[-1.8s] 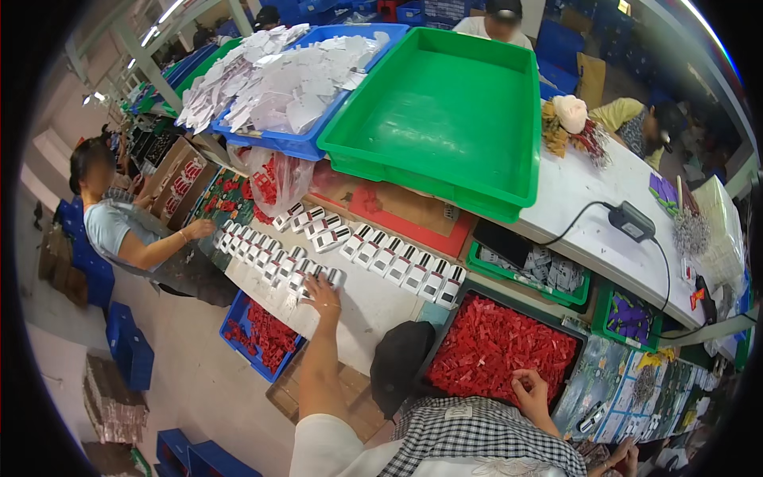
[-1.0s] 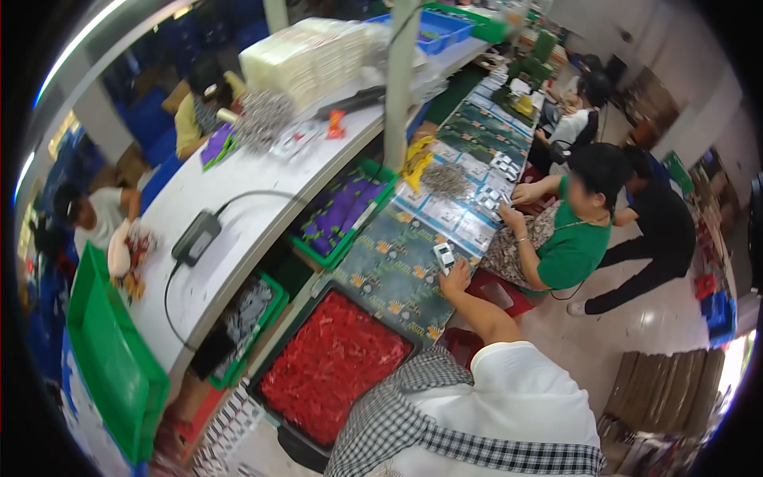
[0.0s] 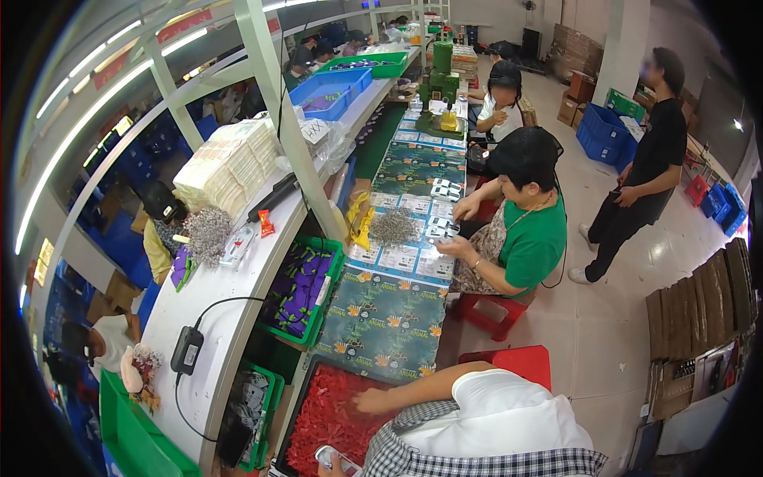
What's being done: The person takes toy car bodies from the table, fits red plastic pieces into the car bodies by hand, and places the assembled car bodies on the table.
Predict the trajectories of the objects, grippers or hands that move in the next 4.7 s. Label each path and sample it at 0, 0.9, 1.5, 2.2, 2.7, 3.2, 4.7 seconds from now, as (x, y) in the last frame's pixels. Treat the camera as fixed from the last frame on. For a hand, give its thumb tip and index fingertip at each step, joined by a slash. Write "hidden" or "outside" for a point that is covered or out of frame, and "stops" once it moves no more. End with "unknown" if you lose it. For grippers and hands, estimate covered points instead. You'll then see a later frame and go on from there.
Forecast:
left hand: (334, 455)/(338, 455) (324, 453)/(334, 441) (331, 455)/(339, 441) (339, 447)/(344, 435) stops
right hand: (371, 415)/(362, 409) (347, 453)/(344, 452) (361, 449)/(353, 449) (373, 443)/(365, 445) (365, 445)/(354, 446) (357, 448)/(352, 449) (349, 446)/(338, 441)

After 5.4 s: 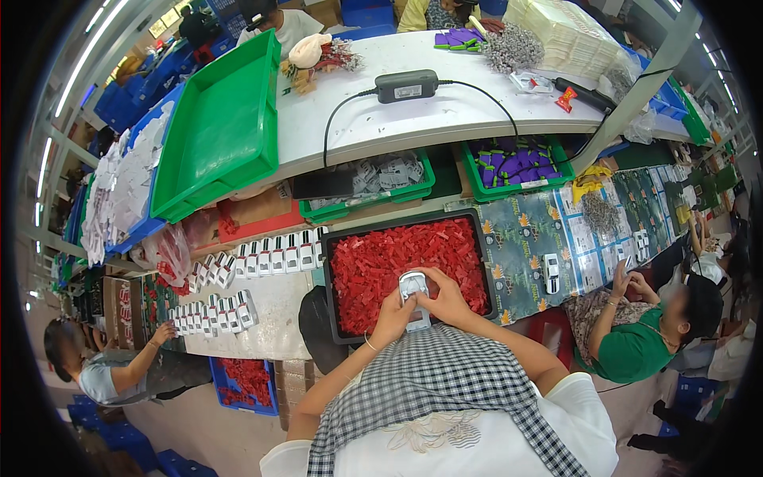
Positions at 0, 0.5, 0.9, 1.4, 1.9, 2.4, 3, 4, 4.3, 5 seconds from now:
white toy car body: (415, 298) (411, 297) (412, 297) (415, 303) (354, 291) (268, 304) (238, 310) hidden hidden (239, 307)
white toy car body: (551, 273) (551, 273) (551, 273) (551, 273) (551, 273) (551, 273) (551, 273) (506, 255) (446, 302) (408, 307)
left hand: (415, 296)/(419, 288) (410, 291)/(415, 285) (410, 292)/(414, 285) (415, 296)/(420, 289) (353, 284)/(357, 279) (286, 312)/(269, 305) (253, 314)/(237, 309) (420, 288)/(425, 266) (438, 314)/(447, 284) (420, 313)/(407, 293)
right hand: (418, 296)/(416, 272) (416, 296)/(416, 263) (416, 298)/(415, 265) (417, 295)/(416, 276) (420, 288)/(422, 269) (429, 286)/(428, 276) (451, 297)/(451, 291) (501, 283)/(504, 274) (444, 316)/(434, 294) (422, 284)/(420, 274)

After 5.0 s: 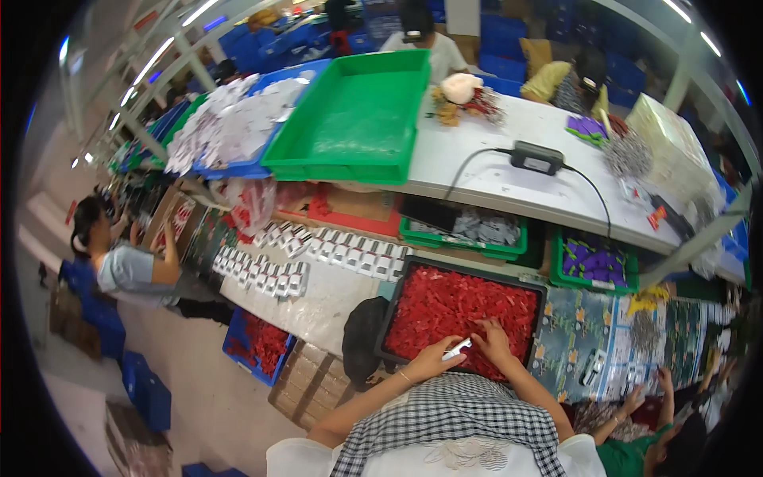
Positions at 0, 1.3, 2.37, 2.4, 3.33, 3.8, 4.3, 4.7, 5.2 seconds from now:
white toy car body: (457, 349) (465, 344) (460, 346) (461, 346) (453, 342) (457, 345) (453, 344) (454, 346) (403, 328)
left hand: (463, 358)/(458, 337) (475, 354)/(474, 335) (471, 354)/(468, 335) (472, 354)/(469, 335) (446, 328)/(457, 328) (454, 334)/(461, 332) (458, 340)/(459, 334) (463, 340)/(461, 334) (409, 323)/(406, 314)
right hand: (472, 335)/(474, 326) (487, 343)/(487, 339) (486, 334)/(487, 329) (488, 333)/(488, 330) (455, 348)/(457, 341) (460, 344)/(464, 336) (463, 336)/(467, 318) (462, 338)/(464, 323) (438, 337)/(442, 316)

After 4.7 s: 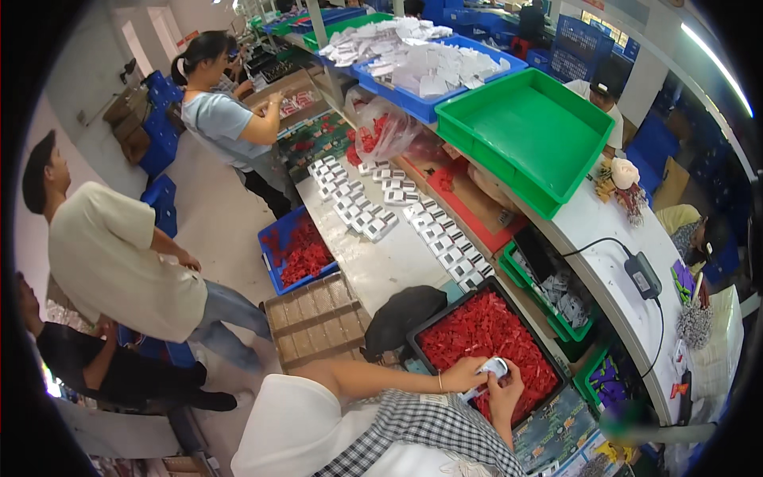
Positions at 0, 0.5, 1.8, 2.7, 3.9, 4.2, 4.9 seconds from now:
white toy car body: (484, 376) (456, 335) hidden hidden hidden hidden hidden
white toy car body: (545, 464) (545, 464) (545, 464) (525, 429) (526, 428) (468, 410) (458, 366)
left hand: (488, 375)/(489, 369) (457, 329)/(460, 320) (409, 297)/(416, 289) (656, 396)/(690, 346) (519, 430)/(536, 419) (463, 402)/(463, 396) (450, 339)/(467, 348)
right hand: (489, 373)/(500, 362) (472, 358)/(487, 343) (486, 380)/(490, 373) (498, 439)/(522, 430) (528, 428)/(528, 414) (484, 393)/(476, 388) (481, 390)/(485, 384)

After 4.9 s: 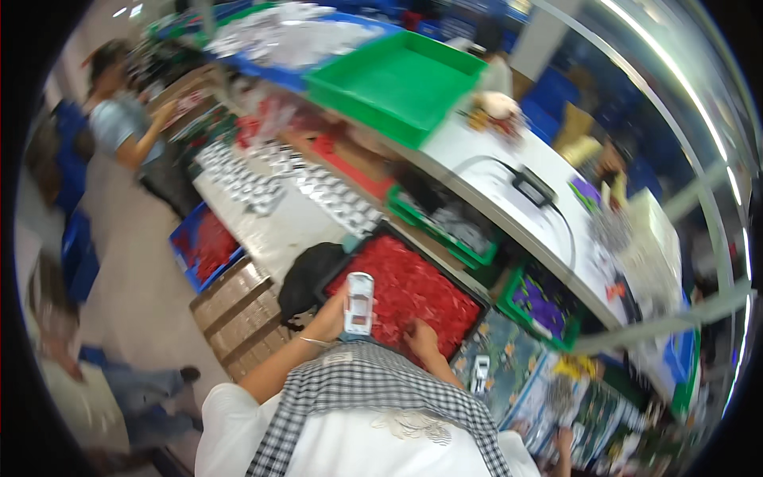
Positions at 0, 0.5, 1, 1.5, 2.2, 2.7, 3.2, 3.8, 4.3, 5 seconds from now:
white toy car body: (359, 303) (407, 295) (407, 311) (407, 315) (408, 313) (406, 318) (352, 264) (270, 198) (280, 213) (285, 212)
left hand: (349, 284)/(370, 290) (395, 277)/(411, 286) (400, 296)/(411, 306) (403, 310)/(411, 313) (402, 313)/(408, 314) (403, 318)/(405, 320) (349, 265)/(349, 263) (273, 212)/(272, 201) (285, 218)/(280, 206) (413, 339)/(418, 335)
right hand: (406, 334)/(408, 328) (416, 327)/(422, 323) (403, 318)/(411, 314) (409, 321)/(415, 317) (410, 324)/(416, 317) (408, 320)/(421, 305) (395, 314)/(410, 297) (401, 319)/(403, 313) (420, 328)/(422, 322) (479, 370)/(490, 367)

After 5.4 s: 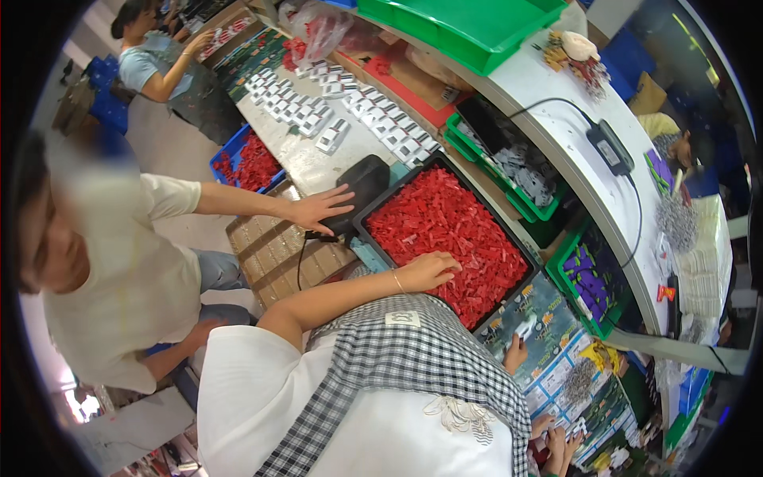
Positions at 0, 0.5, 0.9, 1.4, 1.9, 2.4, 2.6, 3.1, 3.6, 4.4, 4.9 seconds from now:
white toy car body: (523, 330) (429, 263) (364, 228) (410, 239) (443, 254) (443, 265) (441, 263) (441, 268) (446, 269) (445, 274) (441, 273)
left hand: (451, 279)/(457, 271) (415, 258)/(429, 252) (363, 227)/(370, 231) (406, 228)/(420, 235) (442, 243)/(447, 255) (444, 253)/(452, 261) (441, 249)/(451, 259) (443, 255)/(449, 265) (447, 264)/(448, 265) (444, 270)/(449, 264) (441, 272)/(445, 265)
right hand: (511, 334)/(513, 335) (447, 265)/(446, 259) (433, 250)/(434, 242) (455, 269)/(458, 265) (447, 267)/(451, 261) (437, 286)/(442, 275) (437, 282)/(440, 274) (445, 273)/(450, 269) (451, 275)/(479, 259) (448, 273)/(462, 260) (443, 272)/(456, 260)

